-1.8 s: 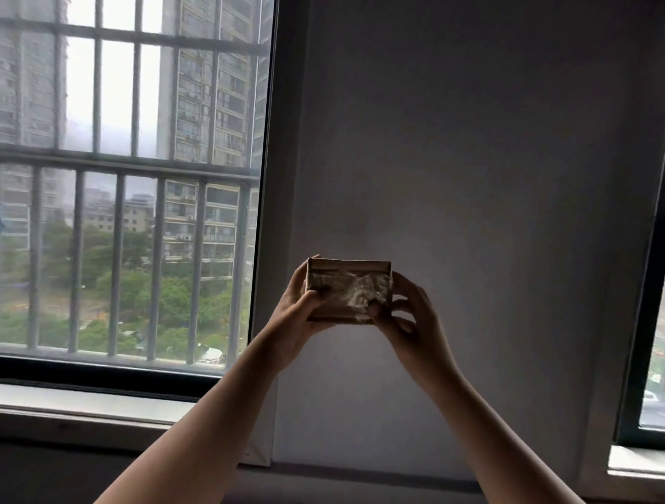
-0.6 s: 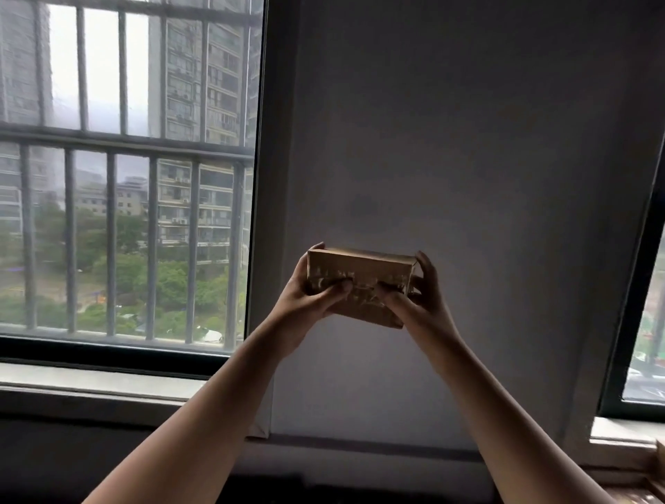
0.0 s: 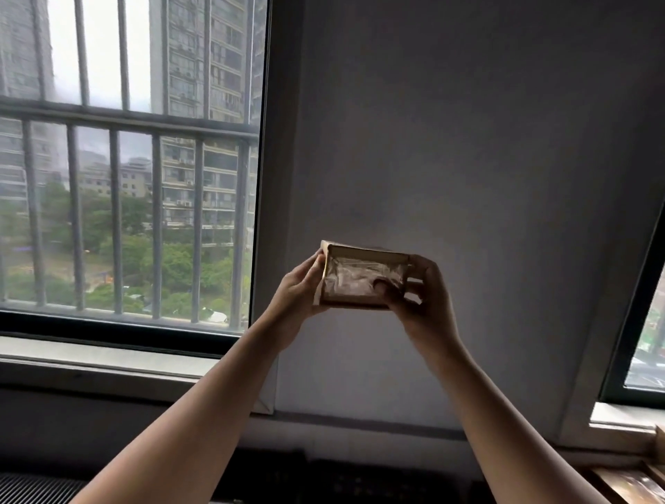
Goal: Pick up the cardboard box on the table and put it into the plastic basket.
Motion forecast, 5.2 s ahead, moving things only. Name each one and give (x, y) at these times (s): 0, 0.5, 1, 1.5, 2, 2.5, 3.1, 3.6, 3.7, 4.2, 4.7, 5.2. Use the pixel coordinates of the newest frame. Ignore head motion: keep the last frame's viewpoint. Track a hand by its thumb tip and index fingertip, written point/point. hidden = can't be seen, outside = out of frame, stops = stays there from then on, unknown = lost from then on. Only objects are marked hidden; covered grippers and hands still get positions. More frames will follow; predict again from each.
small flat cardboard box with white label: (363, 276) (345, 281) (362, 293) (375, 289) (375, 293) (375, 312) (371, 318) (364, 356) (363, 362) (342, 349) (320, 398) (262, 456)
left hand: (325, 254)/(337, 252) (320, 267)/(322, 256) (346, 288)/(340, 259) (361, 316)/(341, 262) (331, 269)/(350, 305) (358, 299)/(344, 288) (352, 293)/(341, 285) (374, 327)/(372, 291) (373, 334)/(373, 295) (332, 327)/(317, 310) (302, 380)/(291, 378) (245, 451)/(252, 449)
right hand: (377, 287)/(399, 262) (374, 289)/(376, 269) (380, 291)/(384, 288) (388, 315)/(404, 278) (381, 328)/(405, 279) (386, 307)/(396, 296) (387, 298)/(393, 322) (375, 339)/(380, 270) (375, 349)/(368, 290) (365, 352)/(365, 362) (333, 414)/(341, 405) (275, 475)/(271, 478)

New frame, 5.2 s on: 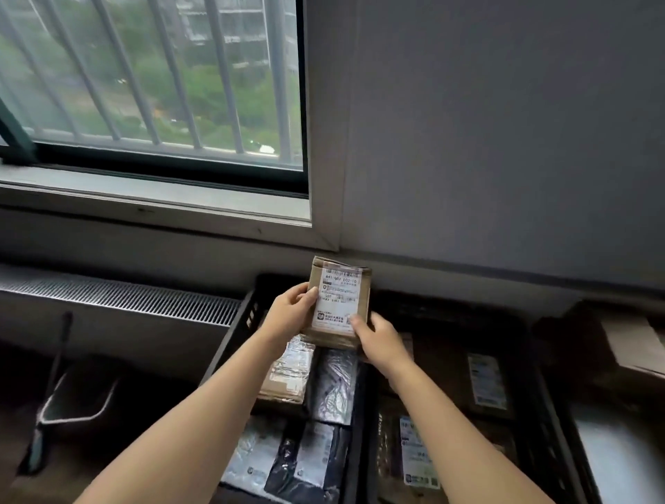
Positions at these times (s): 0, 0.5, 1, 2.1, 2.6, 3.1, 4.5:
small flat cardboard box with white label: (338, 302) (337, 339) (340, 338) (338, 353) stops
medium cardboard box with red-marked label: (618, 348) (618, 348) (618, 348) (618, 348) (618, 348) (618, 348) (641, 345)
left hand: (317, 292)/(324, 290) (312, 330)/(321, 324) (315, 333)/(322, 325) (445, 326)/(452, 331) outside outside (642, 340)/(646, 327)
right hand: (351, 315)/(346, 315) (339, 345)/(361, 328) (335, 346)/(356, 323) (471, 367)/(465, 359) outside outside outside

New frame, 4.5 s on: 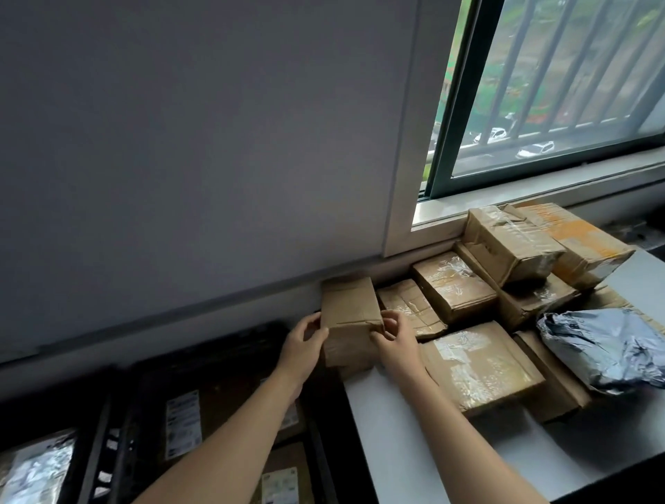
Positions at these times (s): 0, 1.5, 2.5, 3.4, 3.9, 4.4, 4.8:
medium cardboard box with red-marked label: (350, 320) outside outside outside hidden outside outside
left hand: (327, 326)/(327, 312) outside unknown
right hand: (370, 333)/(376, 313) outside unknown

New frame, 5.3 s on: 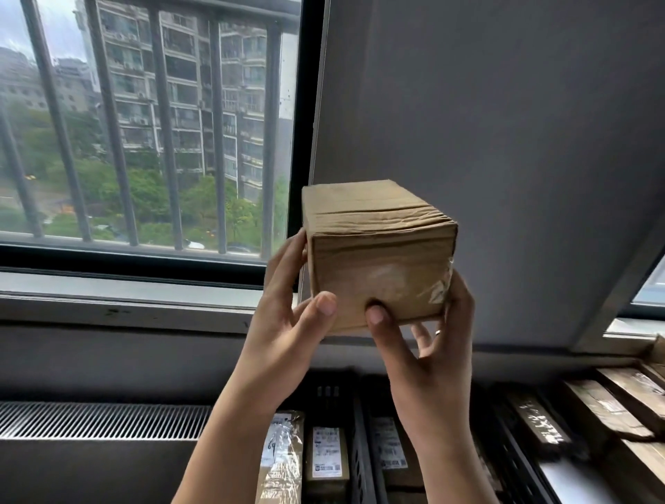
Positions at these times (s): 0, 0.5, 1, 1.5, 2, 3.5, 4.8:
medium cardboard box with red-marked label: (378, 256) (342, 254) (346, 260) (375, 268) (371, 264) (356, 297) (387, 270)
left hand: (343, 285)/(321, 232) (347, 286)/(287, 209) (318, 282)/(275, 223) (357, 319)/(292, 223) (323, 286)/(306, 246) (286, 279)/(288, 260) (338, 297)/(303, 246)
right hand: (374, 314)/(427, 260) (366, 309)/(399, 262) (390, 313)/(413, 253) (367, 327)/(461, 246) (412, 300)/(442, 275) (415, 301)/(409, 284) (396, 315)/(421, 269)

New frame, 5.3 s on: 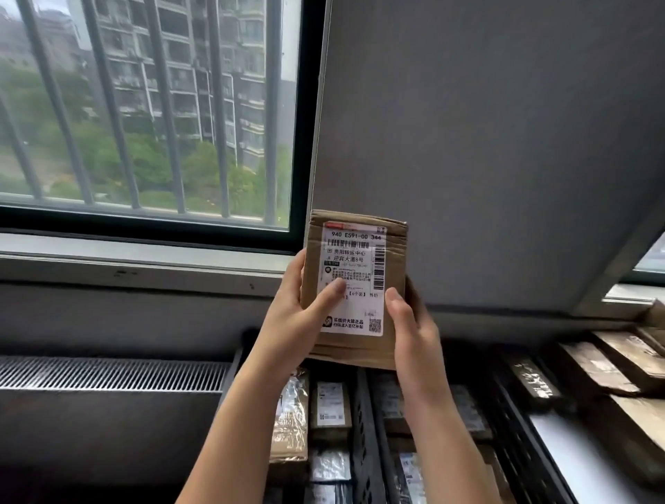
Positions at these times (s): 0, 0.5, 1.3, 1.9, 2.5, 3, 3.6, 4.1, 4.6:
medium cardboard box with red-marked label: (354, 289) (329, 423) (328, 442) (330, 444) (332, 455) (333, 459) (338, 449) stops
left hand: (344, 282)/(331, 251) (323, 414)/(311, 408) (321, 456)/(303, 442) (323, 454)/(306, 431) (320, 468)/(313, 445) (318, 468)/(313, 452) (327, 412)/(330, 411) (443, 379)/(445, 381) (532, 364)/(536, 371)
right hand: (384, 295)/(371, 283) (339, 426)/(349, 417) (336, 449)/(360, 428) (328, 483)/(336, 445) (334, 500)/(328, 474) outside/(325, 468) (349, 411)/(343, 411) (473, 390)/(455, 390) (593, 386)/(577, 387)

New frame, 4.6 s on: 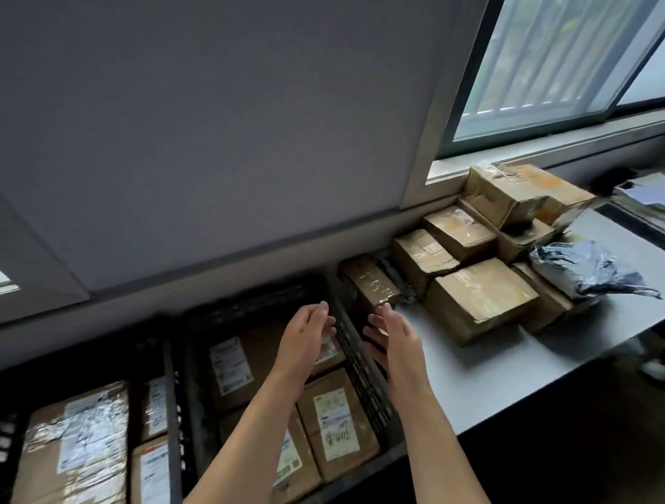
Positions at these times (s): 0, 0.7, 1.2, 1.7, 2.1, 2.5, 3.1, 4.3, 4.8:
narrow taped cardboard box: (370, 284) (370, 279) (372, 284) (331, 261) (232, 273) (76, 234) outside outside outside
left hand: (323, 303)/(333, 307) (365, 279)/(359, 285) (368, 275)/(365, 280) (323, 262)/(310, 258) (200, 303)/(180, 262) outside outside outside outside
right hand: (382, 307)/(374, 309) (381, 294)/(398, 280) (383, 288)/(390, 283) (346, 283)/(361, 259) (222, 320)/(237, 278) (45, 289)/(38, 246) outside outside outside

